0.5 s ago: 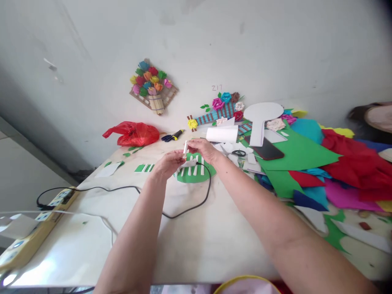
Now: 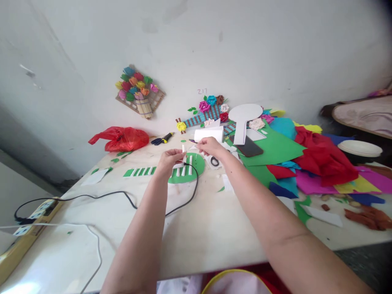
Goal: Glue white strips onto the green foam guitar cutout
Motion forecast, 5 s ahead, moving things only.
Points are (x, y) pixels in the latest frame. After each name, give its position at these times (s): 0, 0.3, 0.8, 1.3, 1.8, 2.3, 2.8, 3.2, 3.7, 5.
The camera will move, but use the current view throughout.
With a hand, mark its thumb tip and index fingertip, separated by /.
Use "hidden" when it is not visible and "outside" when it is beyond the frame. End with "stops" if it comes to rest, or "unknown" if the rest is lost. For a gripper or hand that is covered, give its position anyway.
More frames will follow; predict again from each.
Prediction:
black-handled scissors: (213, 158) (213, 158) (211, 156) (210, 144) (189, 151) (181, 152) (180, 152) (188, 140) (186, 143) (189, 158)
short white strip: (184, 151) (190, 154) (188, 159) (187, 158) (174, 153) (177, 153) (176, 151) (182, 155) (182, 156) (180, 158)
left hand: (187, 154)/(185, 155) (192, 157)/(191, 158) (190, 160)/(189, 159) (188, 160)/(188, 157) (178, 154)/(177, 154) (178, 154)/(179, 152) (177, 154)/(177, 152) (184, 158)/(182, 157) (184, 158)/(184, 158) (182, 158)/(183, 160)
right hand: (197, 148)/(198, 150) (216, 158)/(216, 154) (213, 161)/(214, 155) (211, 149)/(214, 146) (189, 152)/(189, 154) (188, 159)/(187, 158) (182, 158)/(187, 151) (185, 152)/(186, 141) (184, 154)/(186, 144) (191, 167)/(192, 163)

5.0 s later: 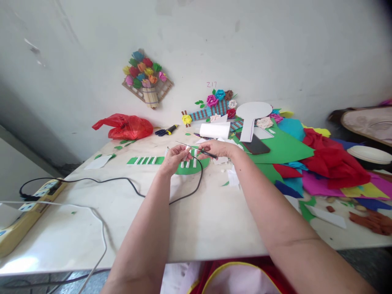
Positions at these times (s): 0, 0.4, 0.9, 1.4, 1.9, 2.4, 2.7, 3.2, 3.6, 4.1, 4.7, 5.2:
black-handled scissors: (198, 149) (198, 149) (197, 149) (204, 139) (194, 137) (200, 134) (204, 134) (201, 138) (196, 146) stops
short white strip: (187, 149) (187, 149) (187, 150) (187, 148) (181, 144) (189, 142) (191, 145) (185, 146) stops
left hand: (189, 149)/(189, 152) (189, 149)/(189, 151) (189, 150)/(189, 154) (189, 149)/(189, 150) (183, 143)/(181, 144) (185, 146)/(182, 146) (186, 147)/(185, 148) (188, 148)/(188, 149) (185, 147)/(185, 148) (187, 148)/(186, 150) stops
right hand: (198, 158)/(198, 156) (198, 159)/(196, 156) (197, 159)/(196, 156) (200, 147)/(203, 147) (189, 149)/(191, 142) (192, 143)/(196, 137) (195, 141)/(199, 135) (195, 144)/(197, 141) (195, 153)/(198, 155) (193, 157)/(197, 157) stops

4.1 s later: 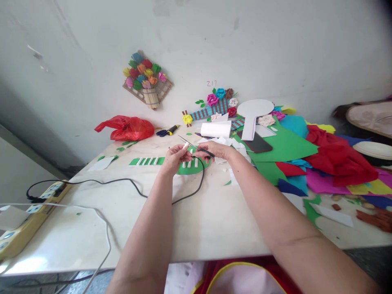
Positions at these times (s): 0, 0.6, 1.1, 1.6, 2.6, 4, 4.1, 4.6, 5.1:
white hot glue gun: hidden hidden hidden hidden hidden (174, 157) (174, 157) (177, 151) (176, 132)
black-handled scissors: (196, 147) (196, 147) (195, 147) (195, 147) (200, 147) (212, 152) stops
short white strip: (185, 147) (186, 148) (186, 148) (185, 148) (191, 148) (155, 147) (156, 147) (154, 145) (160, 155)
left hand: (188, 148)/(187, 150) (189, 149)/(188, 149) (189, 150)/(188, 149) (189, 150)/(188, 150) (193, 150)/(192, 150) (159, 146)/(160, 150) (159, 146)/(159, 150) (160, 147)/(159, 151) (163, 157)/(159, 159)
right hand: (194, 157)/(199, 157) (194, 156)/(198, 157) (193, 156)/(198, 157) (193, 156)/(198, 157) (200, 157)/(210, 156) (191, 152)/(191, 148) (187, 156)/(185, 150) (186, 154)/(185, 147) (178, 141)/(183, 139)

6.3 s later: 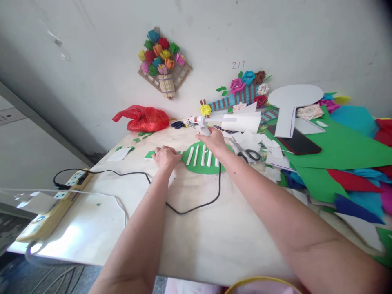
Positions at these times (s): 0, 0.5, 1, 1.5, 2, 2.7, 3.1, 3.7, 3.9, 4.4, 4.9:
white hot glue gun: (198, 123) (199, 123) (201, 123) (198, 124) (214, 122) (215, 128) (214, 127) (204, 129) (200, 130) (193, 132) (193, 130)
left hand: (180, 155)/(178, 156) (182, 155)/(178, 157) (172, 149)/(170, 149) (185, 160)/(185, 146) (151, 145)/(147, 145) (159, 150)/(150, 155) (180, 169)/(181, 148) (180, 162)/(180, 147) (184, 161)/(181, 148) (184, 156)/(182, 152) (182, 145)/(182, 148)
right hand: (198, 135)/(202, 135) (196, 135)/(199, 137) (198, 134)/(199, 137) (195, 137)/(198, 139) (211, 133)/(217, 133) stops

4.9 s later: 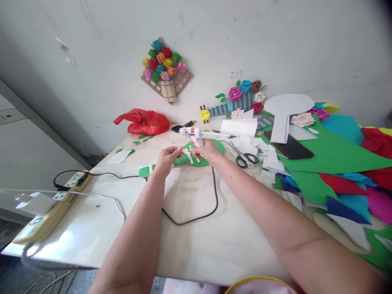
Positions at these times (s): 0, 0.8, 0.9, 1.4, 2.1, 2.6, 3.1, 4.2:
white hot glue gun: (194, 134) (186, 140) (185, 140) (190, 135) (194, 133) stops
short white strip: (185, 151) (185, 150) (185, 150) (182, 147) (173, 148) stops
left hand: (183, 148)/(183, 151) (186, 147)/(185, 151) (185, 148)/(184, 151) (185, 147)/(183, 149) (175, 147)/(174, 147) stops
right hand: (190, 149)/(191, 145) (187, 149)/(187, 145) (186, 151)/(187, 146) (187, 150)/(189, 146) (191, 142)/(196, 148) (194, 143)/(200, 151) (193, 143)/(203, 151) (194, 143)/(204, 149)

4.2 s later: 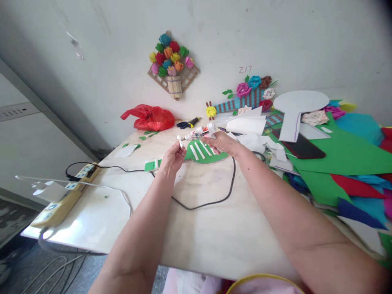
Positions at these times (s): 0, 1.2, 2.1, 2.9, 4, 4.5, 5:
white hot glue gun: (202, 131) (203, 129) (203, 129) (204, 128) (204, 128) (208, 125) (210, 123)
right hand: (201, 138)/(210, 145) (200, 136)/(208, 144) (201, 136)/(212, 143) (201, 136)/(208, 144) (202, 136)/(211, 144) (204, 132)/(212, 141) (206, 130)/(213, 139)

